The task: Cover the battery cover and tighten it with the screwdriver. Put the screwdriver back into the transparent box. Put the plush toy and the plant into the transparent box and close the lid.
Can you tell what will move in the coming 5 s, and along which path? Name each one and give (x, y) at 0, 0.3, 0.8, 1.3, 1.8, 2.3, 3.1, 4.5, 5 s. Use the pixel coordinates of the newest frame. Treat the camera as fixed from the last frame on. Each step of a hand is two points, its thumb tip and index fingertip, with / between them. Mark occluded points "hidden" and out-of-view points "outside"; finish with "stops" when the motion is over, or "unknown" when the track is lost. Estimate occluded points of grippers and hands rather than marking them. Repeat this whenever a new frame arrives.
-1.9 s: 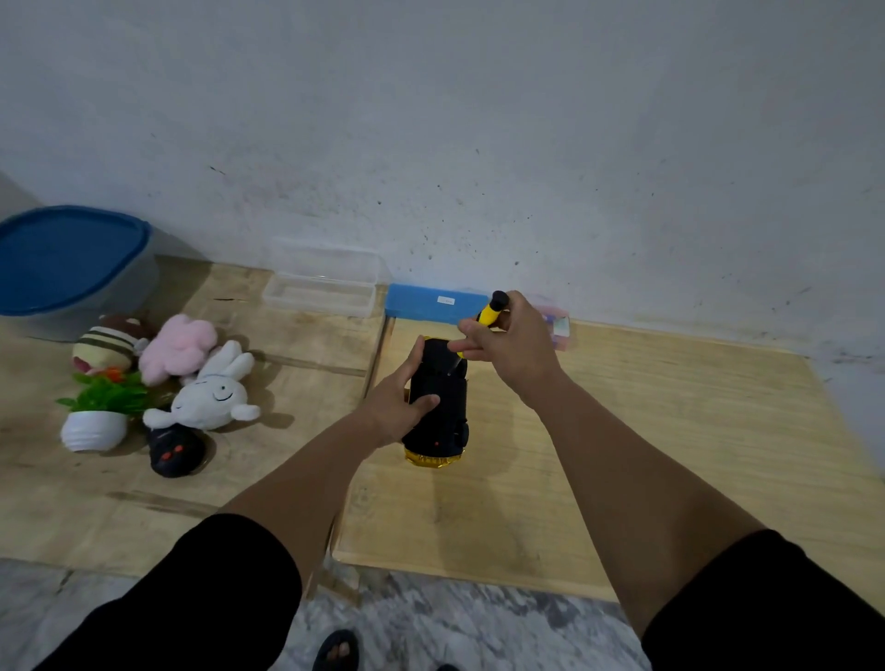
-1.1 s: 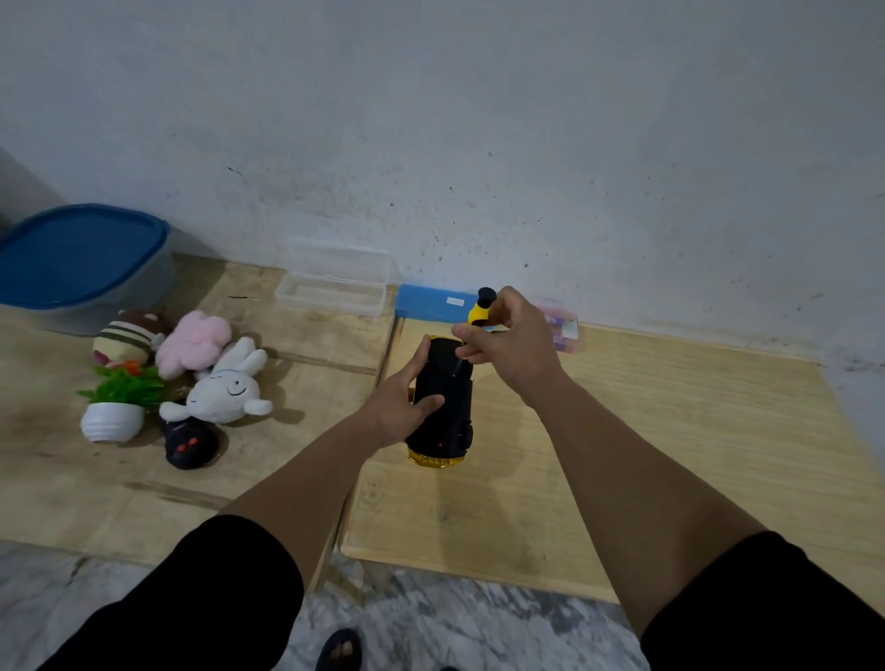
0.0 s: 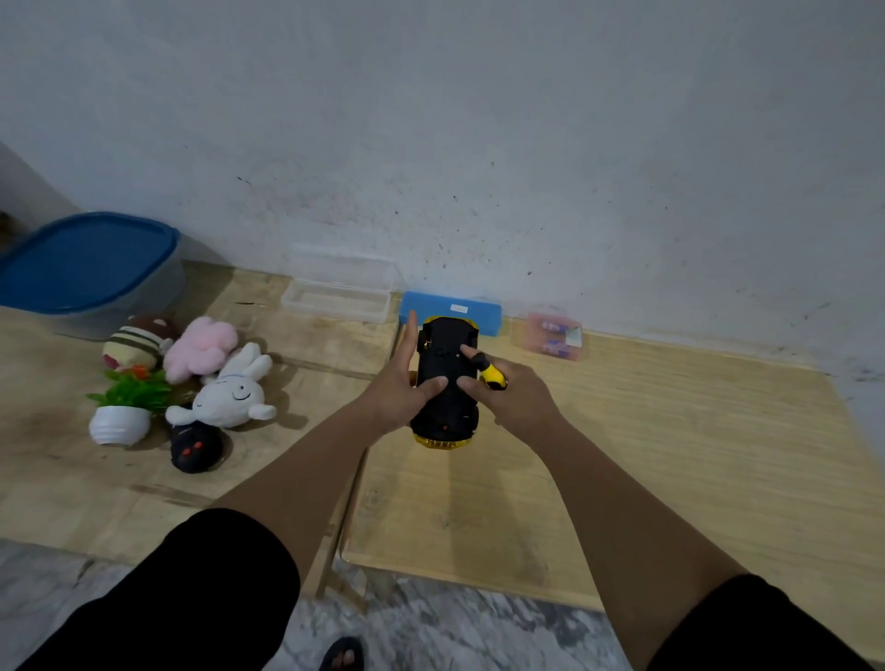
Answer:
gold toy car: (445, 382) (464, 372) (435, 382) (417, 436) (406, 441) stops
yellow and black screwdriver: (498, 382) (508, 378) (505, 388) (493, 427) (450, 362) (329, 296) (315, 291) stops
left hand: (448, 374)/(414, 307) (439, 355)/(448, 352) (452, 365)/(432, 330) (440, 438)/(423, 395) (381, 370)/(345, 317) (299, 305)/(285, 229) (300, 301)/(313, 254) (134, 274)/(129, 229) (37, 313)/(2, 250)
right hand: (459, 374)/(461, 341) (472, 367)/(472, 330) (469, 375)/(484, 347) (475, 422)/(493, 372) (439, 360)/(448, 327) (332, 295)/(315, 276) (339, 288)/(349, 261) (206, 274)/(215, 260) (54, 305)/(64, 278)

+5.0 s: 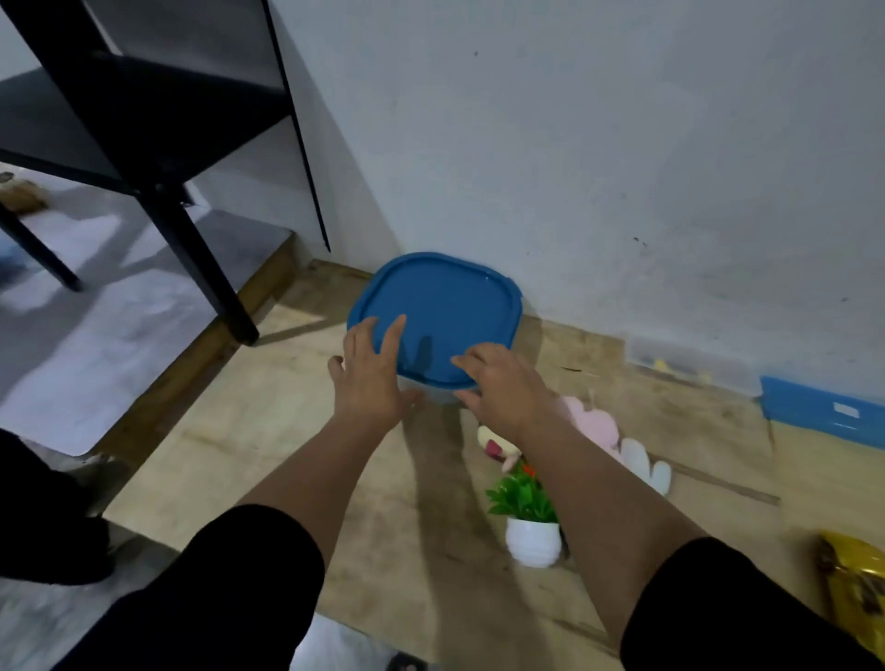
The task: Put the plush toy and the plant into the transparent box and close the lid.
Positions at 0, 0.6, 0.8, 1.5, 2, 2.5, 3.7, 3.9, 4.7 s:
blue container lid: (436, 315) (434, 315) (432, 316) (432, 301) (416, 305) (324, 485) (351, 494) stops
striped bee plush: (499, 443) (499, 443) (499, 443) (499, 443) (499, 443) (499, 443) (507, 413) (513, 400) (561, 319)
pink flower plush: (589, 426) (589, 426) (589, 426) (589, 426) (589, 426) (589, 426) (573, 439) (575, 436) (612, 344)
white bunny plush: (644, 469) (644, 469) (644, 469) (644, 469) (644, 469) (644, 469) (616, 506) (612, 507) (660, 431)
left hand: (422, 384)/(397, 312) (403, 372)/(390, 291) (409, 374)/(386, 290) (433, 351)/(391, 291) (420, 375)/(358, 302) (333, 594)/(257, 501) (540, 451)/(547, 419) (532, 436)/(544, 414) (561, 353)/(587, 342)
right hand: (457, 384)/(452, 349) (455, 391)/(451, 377) (450, 377)/(439, 357) (471, 338)/(493, 319) (462, 359)/(486, 331) (374, 566)/(403, 512) (580, 502)/(595, 420) (578, 494)/(571, 422) (625, 384)/(610, 347)

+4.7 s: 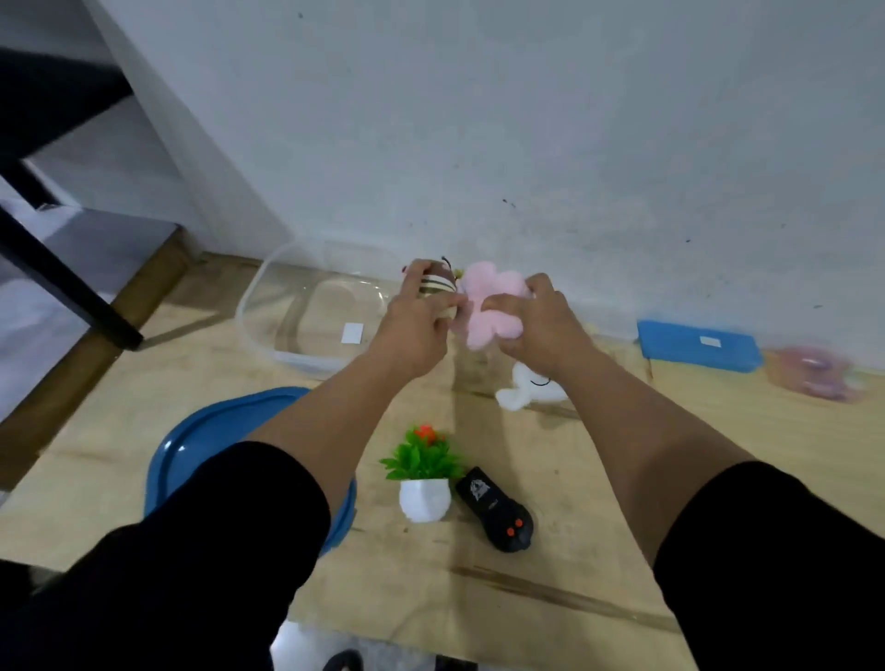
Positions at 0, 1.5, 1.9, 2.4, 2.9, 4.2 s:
blue container lid: (242, 463) (242, 463) (242, 463) (242, 463) (242, 463) (231, 493)
striped bee plush: (434, 284) (302, 293) stops
pink flower plush: (492, 303) (354, 276) stops
white bunny plush: (536, 379) (373, 315) stops
small plant in white pot: (425, 479) (425, 479) (436, 475) (424, 442) (298, 296) (268, 339)
black remote control: (496, 510) (496, 510) (484, 498) (481, 458) (336, 303) (306, 336)
left hand: (436, 317)/(461, 303) (388, 369)/(391, 325) (445, 543)/(461, 437) (417, 478)/(429, 431) (300, 321)/(301, 271) (228, 483)/(193, 439)
right hand: (496, 339)/(483, 306) (417, 373)/(426, 317) (458, 531)/(478, 452) (472, 479)/(484, 412) (322, 323)/(339, 262) (288, 496)/(322, 445)

